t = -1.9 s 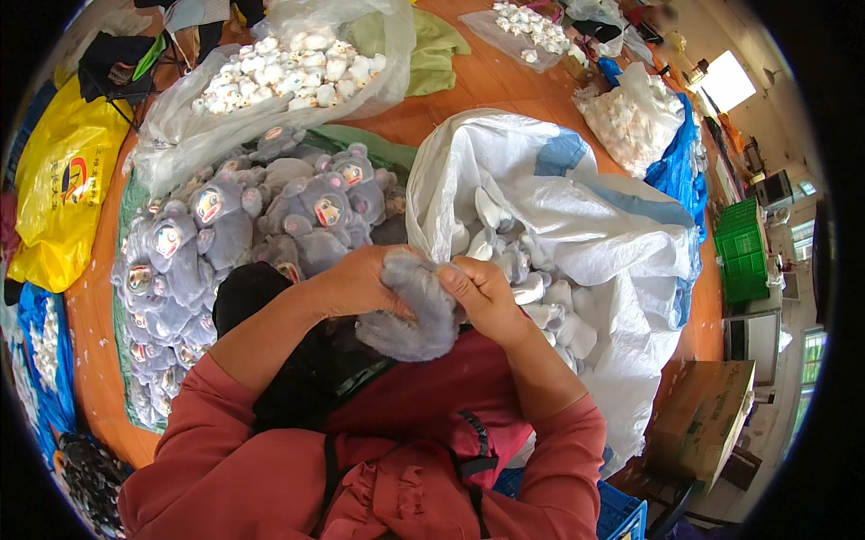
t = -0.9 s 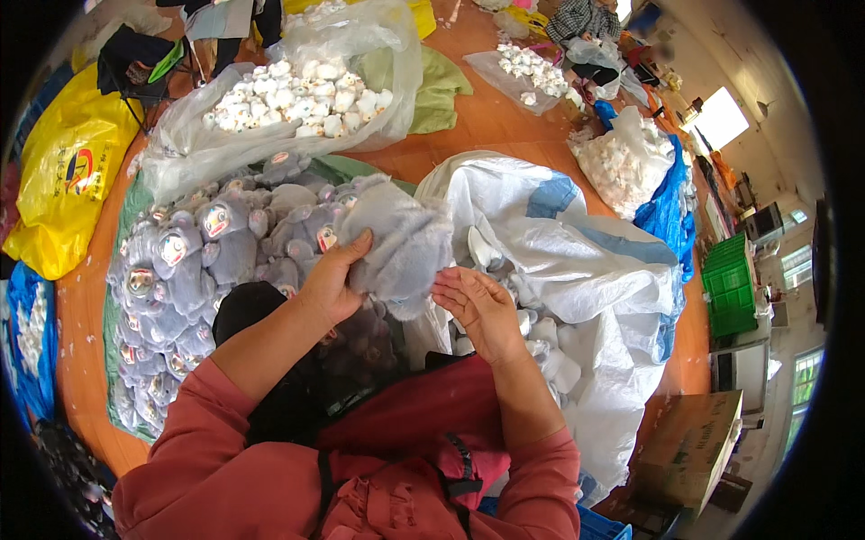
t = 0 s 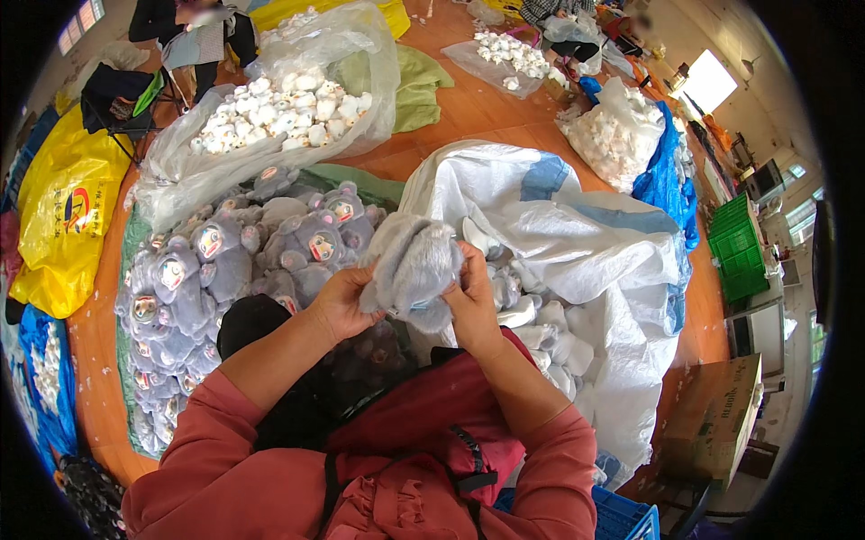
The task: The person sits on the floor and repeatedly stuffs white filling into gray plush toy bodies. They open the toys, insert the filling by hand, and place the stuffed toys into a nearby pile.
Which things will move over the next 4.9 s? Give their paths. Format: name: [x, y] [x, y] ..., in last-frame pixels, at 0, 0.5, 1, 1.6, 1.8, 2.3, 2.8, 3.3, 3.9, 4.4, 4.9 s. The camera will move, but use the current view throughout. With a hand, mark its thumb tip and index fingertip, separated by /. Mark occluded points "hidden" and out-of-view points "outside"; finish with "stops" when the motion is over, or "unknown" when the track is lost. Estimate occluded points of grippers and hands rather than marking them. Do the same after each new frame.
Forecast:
gray plush toy: [411, 269] [408, 270] [413, 282] [429, 275] [421, 282] [401, 325] [437, 287] [413, 276] [424, 268] [431, 270] [441, 259]
left hand: [375, 259]/[395, 258] [388, 290]/[372, 250] [397, 316]/[397, 277] [406, 304]/[409, 268] [403, 303]/[405, 287] [401, 318]/[384, 312] [407, 311]/[403, 280] [404, 305]/[401, 270] [400, 283]/[396, 254] [396, 284]/[391, 268] [423, 293]/[416, 269]
right hand: [432, 278]/[448, 244] [461, 256]/[450, 265] [437, 314]/[410, 282] [424, 303]/[419, 282] [413, 318]/[405, 296] [379, 355]/[373, 339] [422, 312]/[424, 285] [420, 303]/[406, 284] [426, 298]/[411, 268] [433, 295]/[431, 261] [430, 303]/[434, 253]

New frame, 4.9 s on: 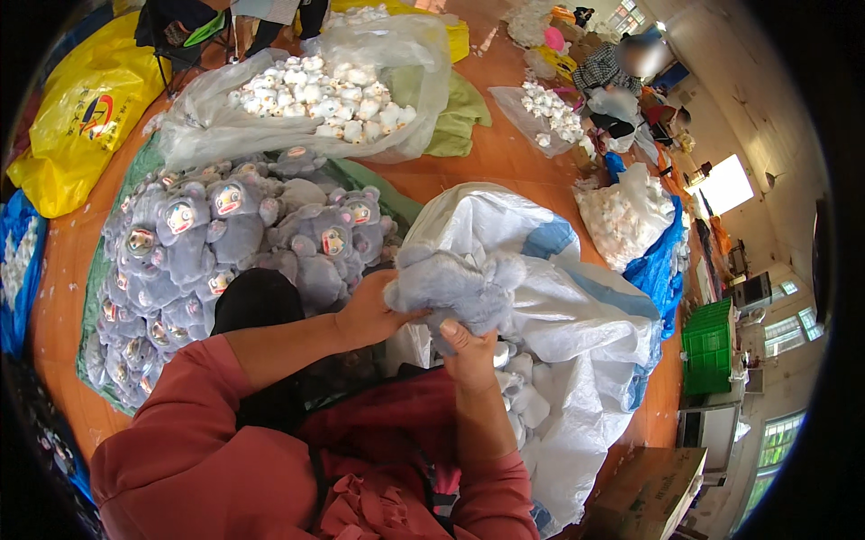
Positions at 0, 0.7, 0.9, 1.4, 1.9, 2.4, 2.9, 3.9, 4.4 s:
gray plush toy: [454, 289] [445, 295] [437, 287] [421, 289] [413, 307] [430, 299] [408, 272] stops
left hand: [426, 315]/[426, 291] [423, 310]/[425, 292] [421, 303]/[424, 280] [407, 289]/[413, 271] [403, 320]/[395, 293] [410, 308]/[420, 284] [389, 258]/[388, 235] [397, 284]/[409, 240] [392, 281]/[407, 241]
right hand: [437, 327]/[449, 282] [426, 318]/[428, 288] [420, 316]/[409, 292] [403, 321]/[399, 291] [376, 340]/[375, 309] [403, 330]/[406, 296] [432, 306]/[441, 294] [423, 317]/[430, 307] [413, 315]/[421, 307]

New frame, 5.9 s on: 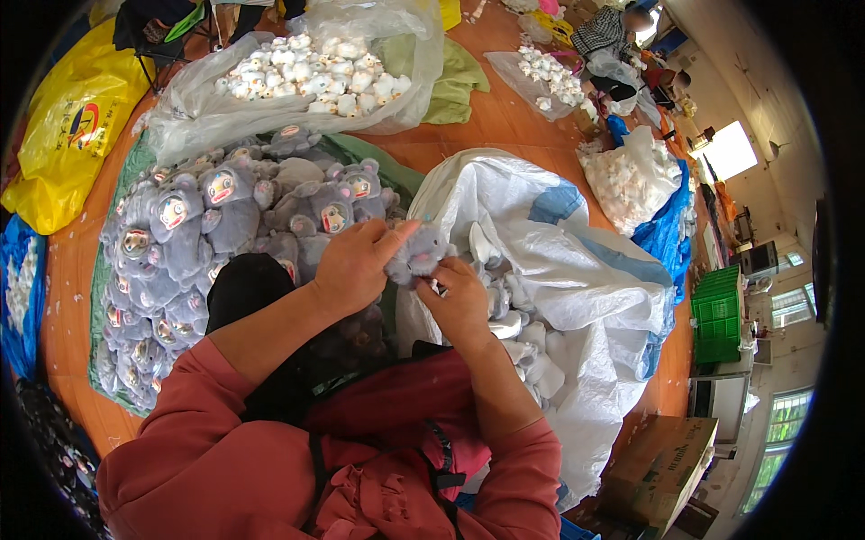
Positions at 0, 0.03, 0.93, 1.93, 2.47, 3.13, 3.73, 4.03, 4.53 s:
gray plush toy: [416, 252] [416, 254] [413, 258] [414, 259] [406, 271] [408, 310] [372, 216] [218, 144] [203, 201]
left hand: [380, 257]/[416, 222] [380, 259]/[416, 223] [380, 264]/[409, 224] [404, 263]/[409, 216] [403, 272]/[409, 231] [399, 317]/[421, 270] [356, 225]/[378, 184] [225, 163]/[238, 119] [223, 263]/[231, 245]
right hand: [420, 284]/[425, 279] [419, 285]/[424, 280] [423, 286]/[430, 283] [449, 282]/[455, 272] [448, 279]/[454, 261] [438, 288]/[444, 283] [472, 260]/[466, 256] [460, 263]/[455, 259] [443, 267]/[438, 267]

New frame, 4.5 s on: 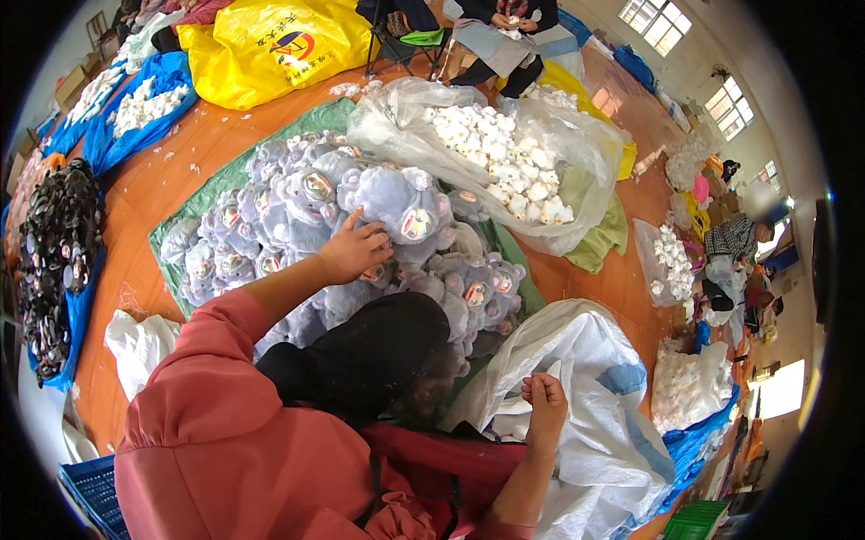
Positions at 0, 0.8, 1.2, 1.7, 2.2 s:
left hand: [368, 262]/[385, 254] [428, 233]/[427, 210] [421, 242]/[422, 215] [422, 235]/[427, 203] [523, 366]/[559, 337]
right hand: [536, 380]/[531, 377] [534, 381]/[529, 378] [532, 383]/[527, 380] [526, 381]/[523, 378] [598, 410]/[597, 404]

